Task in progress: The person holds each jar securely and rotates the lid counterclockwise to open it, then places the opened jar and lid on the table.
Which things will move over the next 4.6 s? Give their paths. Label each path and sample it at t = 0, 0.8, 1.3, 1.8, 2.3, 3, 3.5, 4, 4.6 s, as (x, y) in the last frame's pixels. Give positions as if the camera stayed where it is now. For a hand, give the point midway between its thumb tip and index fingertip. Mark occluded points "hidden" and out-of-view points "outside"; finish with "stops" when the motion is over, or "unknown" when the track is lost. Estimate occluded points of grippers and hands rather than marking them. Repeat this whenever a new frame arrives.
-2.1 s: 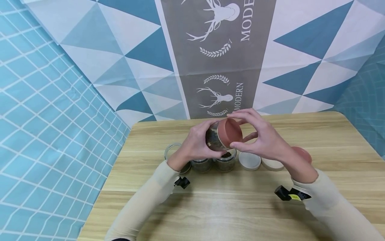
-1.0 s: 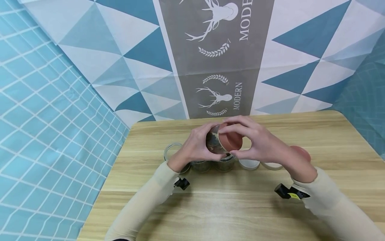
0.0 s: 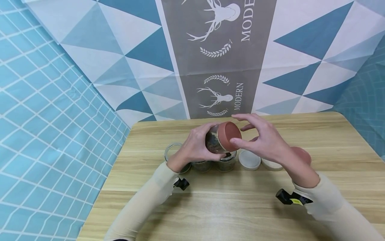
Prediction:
right hand: (230, 129) (222, 136) (224, 144) (227, 141) (229, 130) (223, 135) (225, 141) (226, 144) (229, 139)

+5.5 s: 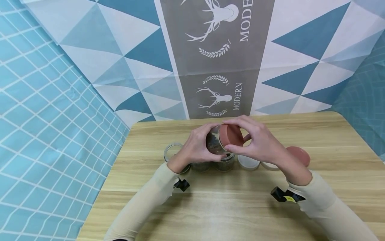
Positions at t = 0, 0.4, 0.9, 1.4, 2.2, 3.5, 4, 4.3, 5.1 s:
reddish-brown jar lid: (231, 137) (231, 138) (231, 137) (229, 136) (232, 136) (233, 137) (245, 135) (255, 134) (273, 134)
right hand: (222, 136) (223, 140) (224, 144) (227, 139) (222, 134) (226, 144) (237, 140) (248, 139) (266, 137)

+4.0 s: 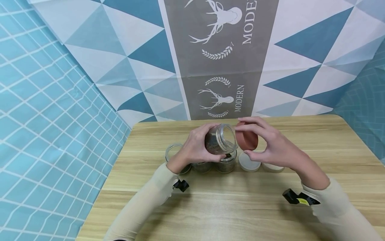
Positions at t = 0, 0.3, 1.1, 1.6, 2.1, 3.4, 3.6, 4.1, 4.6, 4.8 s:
reddish-brown jar lid: (247, 137) (257, 136) (275, 136) (289, 136) (305, 132) (323, 140) (324, 140) (321, 148) (320, 154) (319, 155)
right hand: (239, 142) (249, 140) (267, 139) (280, 138) (299, 134) (314, 142) (316, 143) (314, 151) (315, 157) (314, 159)

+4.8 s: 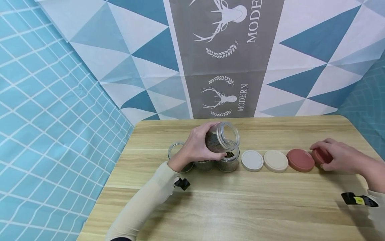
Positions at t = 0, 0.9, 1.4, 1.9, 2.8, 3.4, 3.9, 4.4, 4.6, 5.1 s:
clear jar with dark contents: (223, 137) (223, 138) (222, 137) (218, 136) (188, 140) (171, 141) (162, 141) (154, 140) (150, 139) (148, 140)
left hand: (220, 139) (221, 139) (220, 138) (216, 137) (187, 142) (170, 142) (162, 142) (154, 139) (151, 137) (148, 137)

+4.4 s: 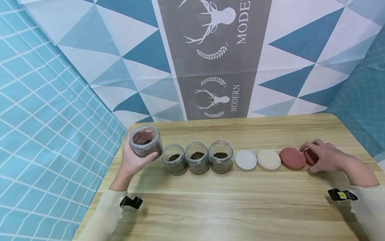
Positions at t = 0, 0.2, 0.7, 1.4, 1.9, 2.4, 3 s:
clear jar with dark contents: (146, 143) (143, 142) (141, 143) (146, 151) (148, 155) (152, 158) hidden
left hand: (147, 142) (143, 140) (140, 140) (145, 150) (146, 153) (150, 158) unknown

